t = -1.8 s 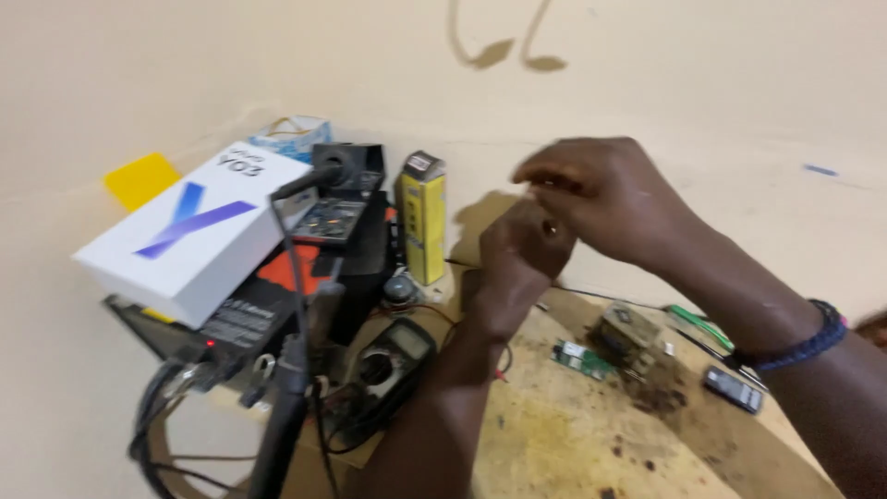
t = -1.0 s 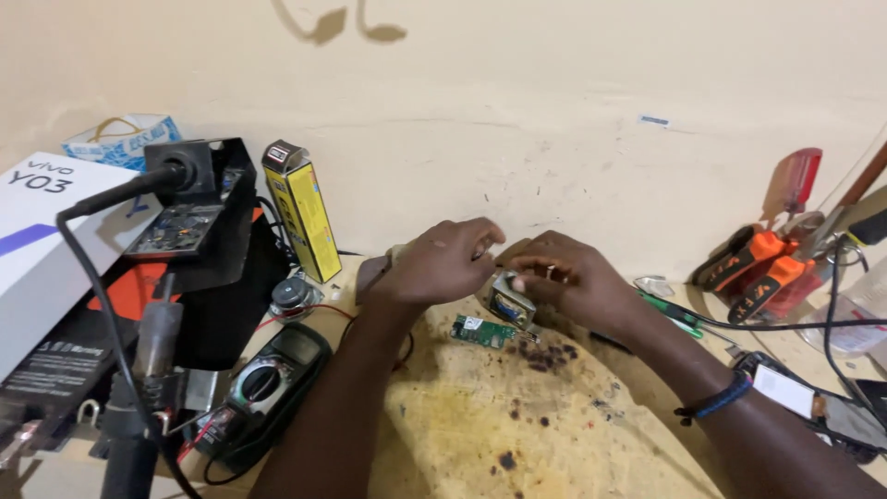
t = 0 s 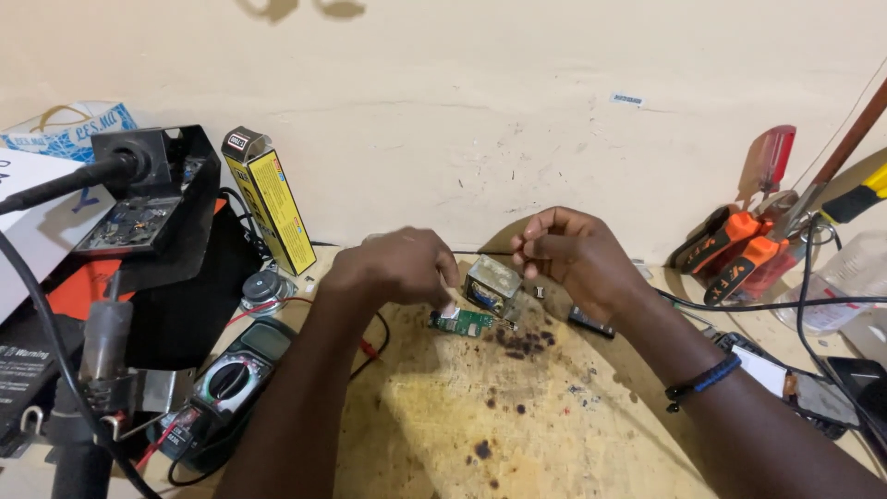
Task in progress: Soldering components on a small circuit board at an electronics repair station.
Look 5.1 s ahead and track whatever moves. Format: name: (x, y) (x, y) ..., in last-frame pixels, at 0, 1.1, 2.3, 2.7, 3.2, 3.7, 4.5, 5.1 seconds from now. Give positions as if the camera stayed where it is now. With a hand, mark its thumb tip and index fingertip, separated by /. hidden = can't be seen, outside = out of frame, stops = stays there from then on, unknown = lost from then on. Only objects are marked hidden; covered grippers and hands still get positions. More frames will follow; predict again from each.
small green circuit board: (462, 322) (459, 273) (495, 222) (495, 221) (496, 223) (485, 212) (491, 222) (497, 226)
left hand: (444, 303)/(454, 294) (450, 245)/(457, 243) (510, 214)/(500, 228) (510, 210)/(498, 231) (511, 216)/(504, 231) (498, 199)/(482, 226) (505, 207)/(491, 232) (511, 211)/(489, 233)
right hand: (527, 250)/(523, 237) (498, 300)/(497, 272) (520, 245)/(503, 242) (518, 249)/(503, 236) (517, 250)/(502, 236) (541, 259)/(509, 235) (526, 251)/(519, 223) (520, 250)/(517, 239)

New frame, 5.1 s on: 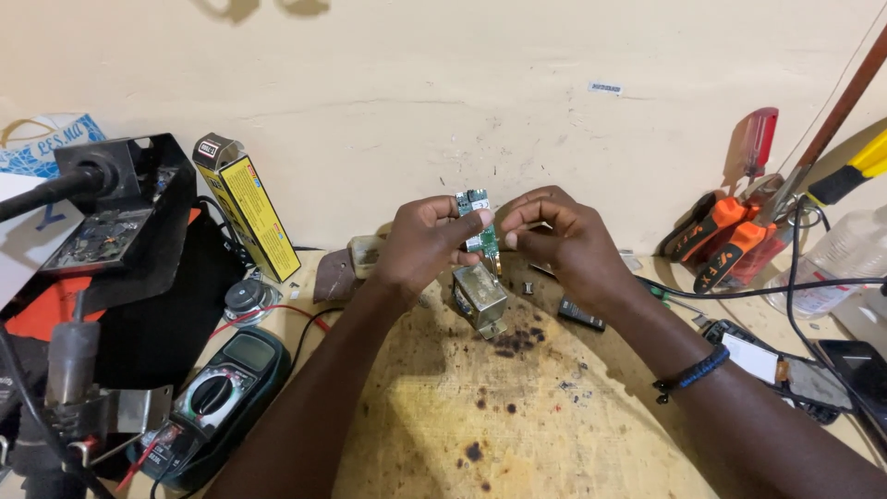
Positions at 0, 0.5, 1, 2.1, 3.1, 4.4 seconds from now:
left hand: (491, 207)/(470, 230) (472, 198)/(461, 221) (477, 200)/(465, 225) (487, 206)/(469, 229) (488, 222)/(492, 215) (488, 232)/(496, 208)
right hand: (503, 246)/(500, 235) (510, 260)/(501, 254) (505, 270)/(502, 264) (508, 240)/(505, 227) (507, 231)/(505, 219) (507, 233)/(510, 218)

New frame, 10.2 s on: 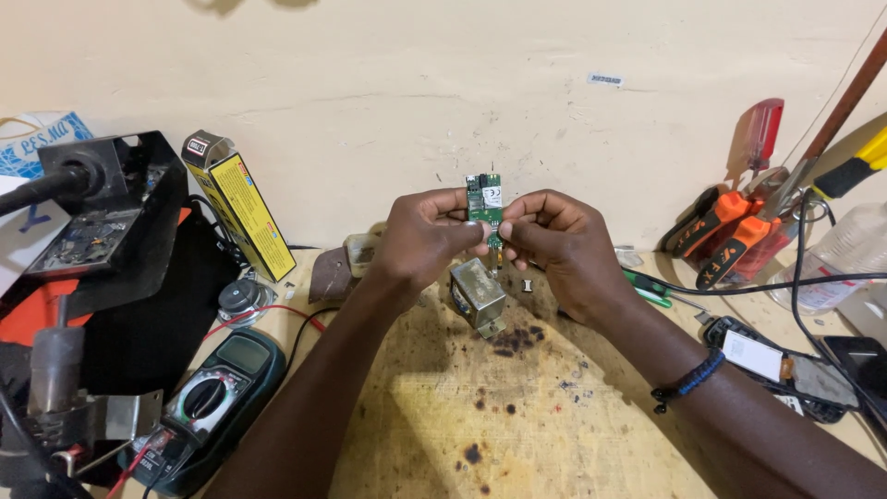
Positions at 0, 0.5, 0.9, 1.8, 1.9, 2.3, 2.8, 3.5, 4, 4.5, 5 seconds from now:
left hand: (484, 233)/(496, 209) (485, 228)/(489, 225) (483, 235)/(484, 232) (490, 234)/(486, 229) (486, 235)/(486, 229) (486, 238)/(486, 226) (490, 237)/(491, 225) (499, 238)/(499, 216) (497, 242)/(501, 226) (476, 226)/(499, 217) (484, 233)/(498, 237)

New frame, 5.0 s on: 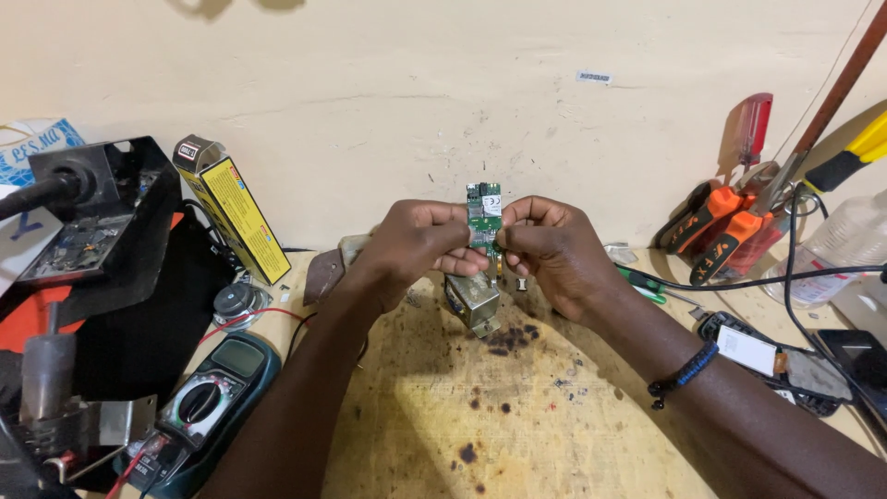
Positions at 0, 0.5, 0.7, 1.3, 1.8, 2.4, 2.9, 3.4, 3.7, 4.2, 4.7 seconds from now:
small green circuit board: (485, 218) (482, 218) (482, 216) (477, 212) (478, 215) (475, 211) (472, 198) (461, 217) (454, 212) stops
black corded soldering iron: (50, 191) (50, 191) (50, 191) (50, 191) (30, 192) (6, 193) outside (572, 135) (590, 186) (550, 206) (553, 224)
left hand: (475, 234)/(489, 237) (490, 238)/(479, 251) (485, 239)/(475, 253) (483, 235)/(473, 247) (482, 238)/(474, 245) (460, 246)/(450, 250) (462, 241)/(454, 245) (466, 234)/(460, 245) (462, 230)/(454, 242) (455, 228)/(454, 238) (463, 229)/(457, 241)
right hand: (497, 239)/(499, 227) (498, 241)/(497, 225) (496, 241)/(497, 226) (499, 234)/(496, 221) (512, 195)/(513, 183) (45, 199)/outside outside (635, 43)/(623, 70) (580, 153)/(626, 148) (525, 206)/(553, 188) (528, 214)/(537, 210)

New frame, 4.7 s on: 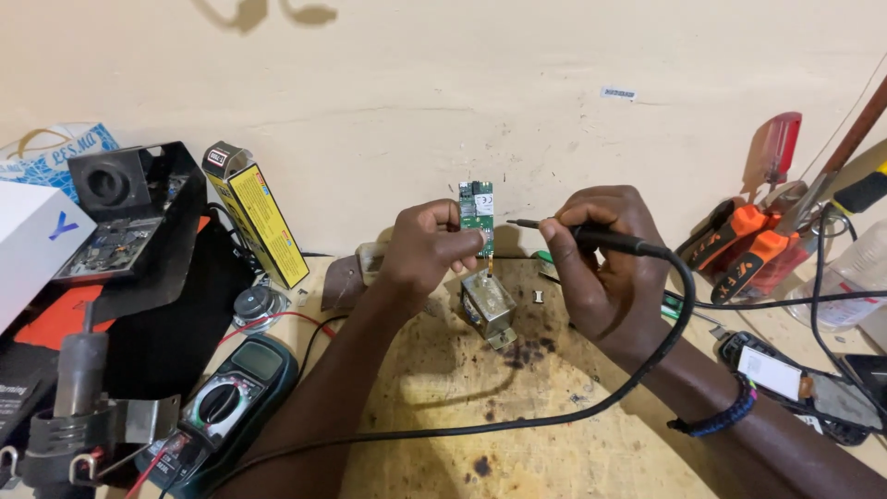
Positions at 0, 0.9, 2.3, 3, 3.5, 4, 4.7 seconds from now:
small green circuit board: (477, 218) (486, 213) (497, 223) (491, 215) (494, 217) stops
black corded soldering iron: (577, 234) (556, 244) (550, 256) stops
left hand: (483, 237)/(476, 247) (493, 240)/(470, 246) (503, 248)/(474, 255) (501, 240)/(476, 251) (502, 243)/(479, 253) (506, 243)/(479, 255) (497, 245)/(478, 255)
right hand: (551, 224)/(559, 220) (535, 229)/(528, 225) (525, 241)/(515, 238) (521, 243)/(518, 221) (526, 243)/(517, 224) (530, 246)/(521, 229) (530, 236)/(513, 237)

